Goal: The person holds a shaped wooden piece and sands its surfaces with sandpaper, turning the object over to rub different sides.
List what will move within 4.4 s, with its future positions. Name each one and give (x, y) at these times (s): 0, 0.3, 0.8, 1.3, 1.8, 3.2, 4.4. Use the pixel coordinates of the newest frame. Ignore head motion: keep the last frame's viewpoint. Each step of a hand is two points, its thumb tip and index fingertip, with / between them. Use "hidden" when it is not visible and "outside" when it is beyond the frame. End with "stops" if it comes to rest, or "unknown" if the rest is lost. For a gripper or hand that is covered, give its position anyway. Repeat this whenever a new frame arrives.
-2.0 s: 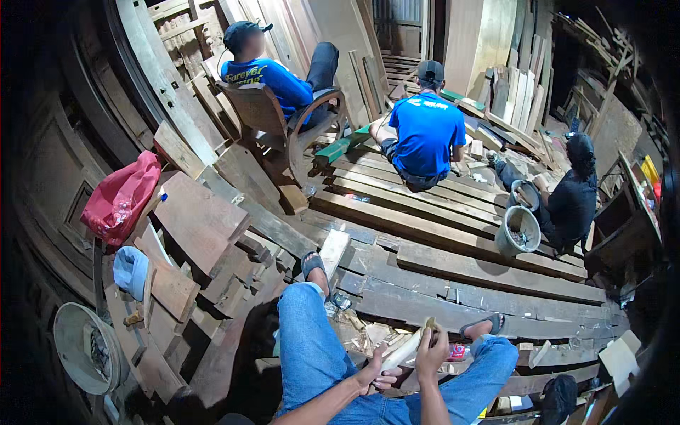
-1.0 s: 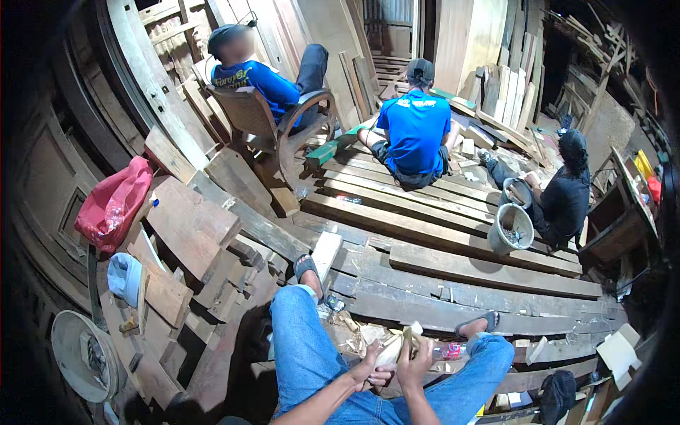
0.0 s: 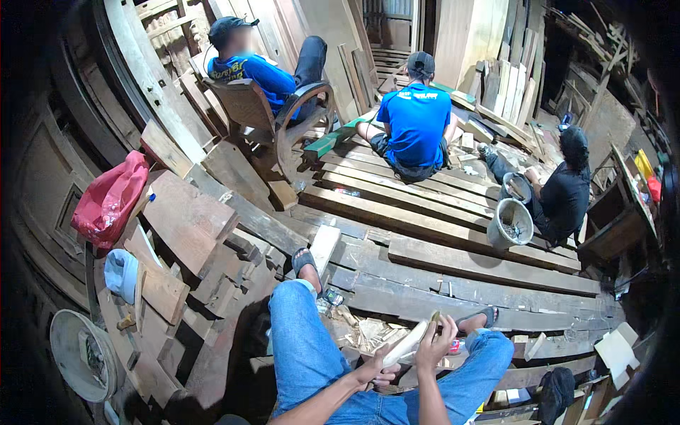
small folded sandpaper: (436, 319) (434, 321) (420, 333) (407, 333) (426, 325) (400, 333) (421, 327)
left hand: (384, 341)/(406, 355) (389, 345)/(409, 355) (383, 339)/(406, 344) (383, 339)/(401, 345) (393, 348)/(403, 358) (384, 341)/(389, 362) (393, 351)/(403, 359)
right hand: (432, 327)/(438, 322) (432, 327)/(436, 324) (421, 333)/(424, 328) (411, 341)/(413, 336) (428, 330)/(431, 325) (404, 341)/(404, 334) (421, 333)/(424, 325)

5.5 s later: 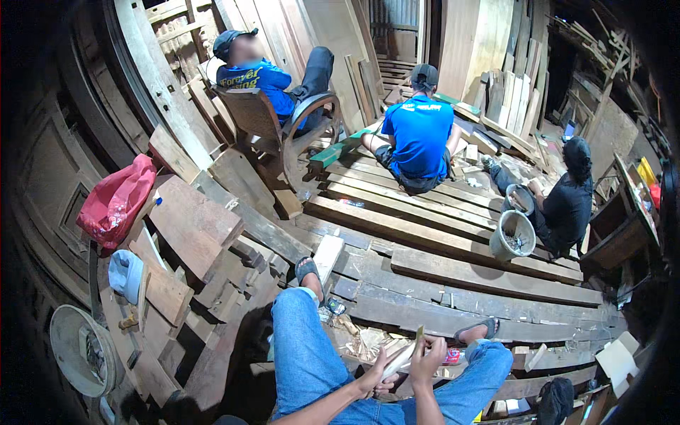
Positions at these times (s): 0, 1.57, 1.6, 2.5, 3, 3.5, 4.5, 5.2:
pale tapered wooden piece: (398, 362) (408, 361) (411, 364) (404, 355) (383, 339) (374, 340) (376, 347) (379, 347)
small folded sandpaper: (420, 335) (424, 351) (433, 340) (457, 323) (404, 357) (412, 353) stops
left hand: (384, 348)/(408, 355) (396, 366)/(402, 360) (400, 369)/(406, 362) (379, 345)/(406, 358) (378, 348)/(381, 353) (378, 345)/(382, 341) (375, 353)/(384, 349) (379, 359)/(385, 351)
right hand: (420, 342)/(423, 343) (424, 351)/(426, 352) (432, 346)/(434, 348) (456, 327)/(459, 329) (407, 361)/(412, 354) (403, 353)/(418, 341) (403, 347)/(405, 345) (399, 348)/(402, 347)

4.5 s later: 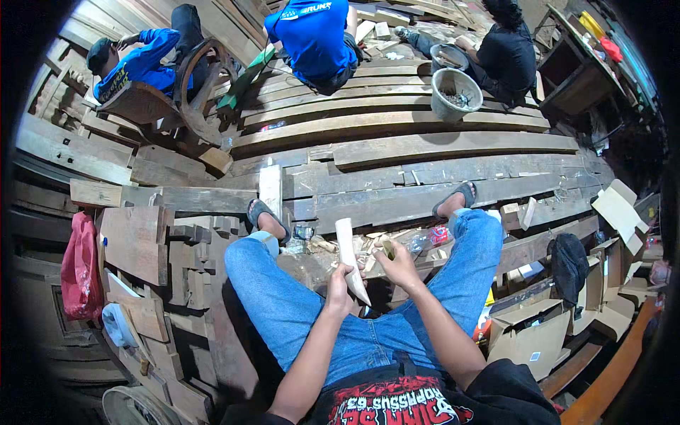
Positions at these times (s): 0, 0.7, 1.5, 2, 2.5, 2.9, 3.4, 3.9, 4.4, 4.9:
pale tapered wooden piece: (348, 259) (351, 259) (350, 260) (354, 261) (355, 264) (363, 266) (384, 246) (392, 238) stops
small folded sandpaper: (389, 250) (386, 251) (385, 252) (387, 251) (387, 252) (384, 255) (408, 236) stops
left hand: (350, 267)/(358, 258) (356, 272)/(360, 260) (336, 255)/(360, 267) (354, 258)/(361, 265) (364, 271)/(363, 266) (367, 272)/(371, 269) (376, 269)/(373, 258) (355, 259)/(360, 259) (346, 258)/(350, 252) (372, 265)/(376, 257)
right hand: (376, 249)/(377, 246) (371, 252)/(375, 249) (371, 253)/(376, 246) (373, 253)/(377, 249) (373, 255)/(377, 249) (368, 259)/(375, 252) (390, 234)/(396, 231) (415, 221)/(425, 221) (416, 219)/(416, 220) (393, 232)/(394, 233)

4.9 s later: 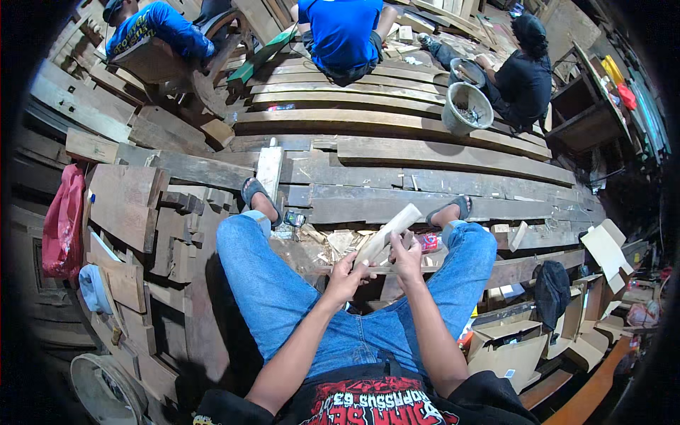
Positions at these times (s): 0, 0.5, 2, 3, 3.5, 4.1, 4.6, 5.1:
pale tapered wooden piece: (385, 237) (380, 237) (381, 241) (385, 244) (367, 252) (362, 249) (361, 259) (366, 261)
small folded sandpaper: (404, 240) (390, 247) (402, 241) (412, 239) (374, 247) (373, 245) (371, 244) (382, 231)
left hand: (366, 261)/(370, 254) (368, 265)/(368, 253) (369, 261)/(370, 259) (364, 258)/(370, 253) (354, 254)/(368, 255) (351, 248)/(361, 257) (353, 256)/(360, 262) (362, 265)/(365, 265)
right hand: (392, 231)/(392, 232) (370, 246)/(378, 242) (376, 242)/(403, 223) (407, 227)/(397, 240) (377, 238)/(373, 254) (375, 243)/(379, 245) (368, 242)/(379, 251) (375, 230)/(385, 239)

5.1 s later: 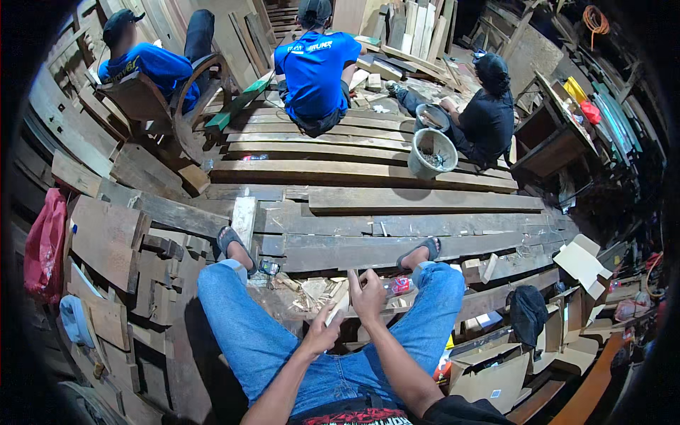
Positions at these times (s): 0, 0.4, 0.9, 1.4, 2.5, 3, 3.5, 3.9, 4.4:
small folded sandpaper: (354, 277) (337, 290) (351, 278) (358, 277) (342, 291) (337, 289) (361, 279) (347, 296) (355, 285)
left hand: (337, 310)/(339, 310) (333, 313)/(332, 309) (346, 316)/(338, 312) (356, 321)/(342, 306) (350, 320)/(339, 307) (335, 308)/(334, 303) (349, 322)/(343, 309) (350, 320)/(339, 303) (355, 326)/(340, 307)
right hand: (347, 277)/(357, 285) (336, 288)/(348, 296) (346, 278)/(356, 289) (356, 274)/(363, 286) (344, 290)/(354, 295) (336, 287)/(348, 293) (358, 276)/(366, 286) (347, 293)/(355, 299) (355, 282)/(364, 290)

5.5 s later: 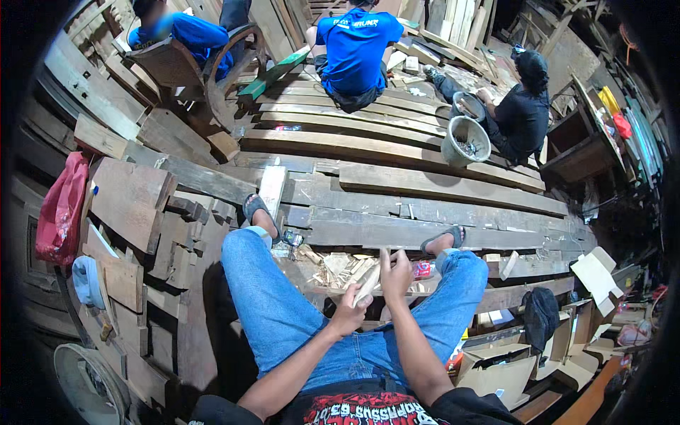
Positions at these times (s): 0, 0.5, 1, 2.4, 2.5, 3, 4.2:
pale tapered wooden piece: (368, 285) (359, 282) (351, 291) (361, 283) (351, 279) stops
small folded sandpaper: (386, 254) (370, 261) (357, 271) (378, 257) (359, 267) (365, 263) (364, 267)
left hand: (369, 296)/(366, 286) (358, 294)/(359, 289) (347, 286)/(353, 287) (342, 279)/(360, 284) (338, 280)/(355, 282) (345, 284)/(353, 280) (350, 288)/(354, 281)
right hand: (384, 250)/(391, 262) (365, 262)/(376, 270) (357, 264)/(370, 271) (371, 257)/(379, 268) (359, 265)/(368, 275) stops

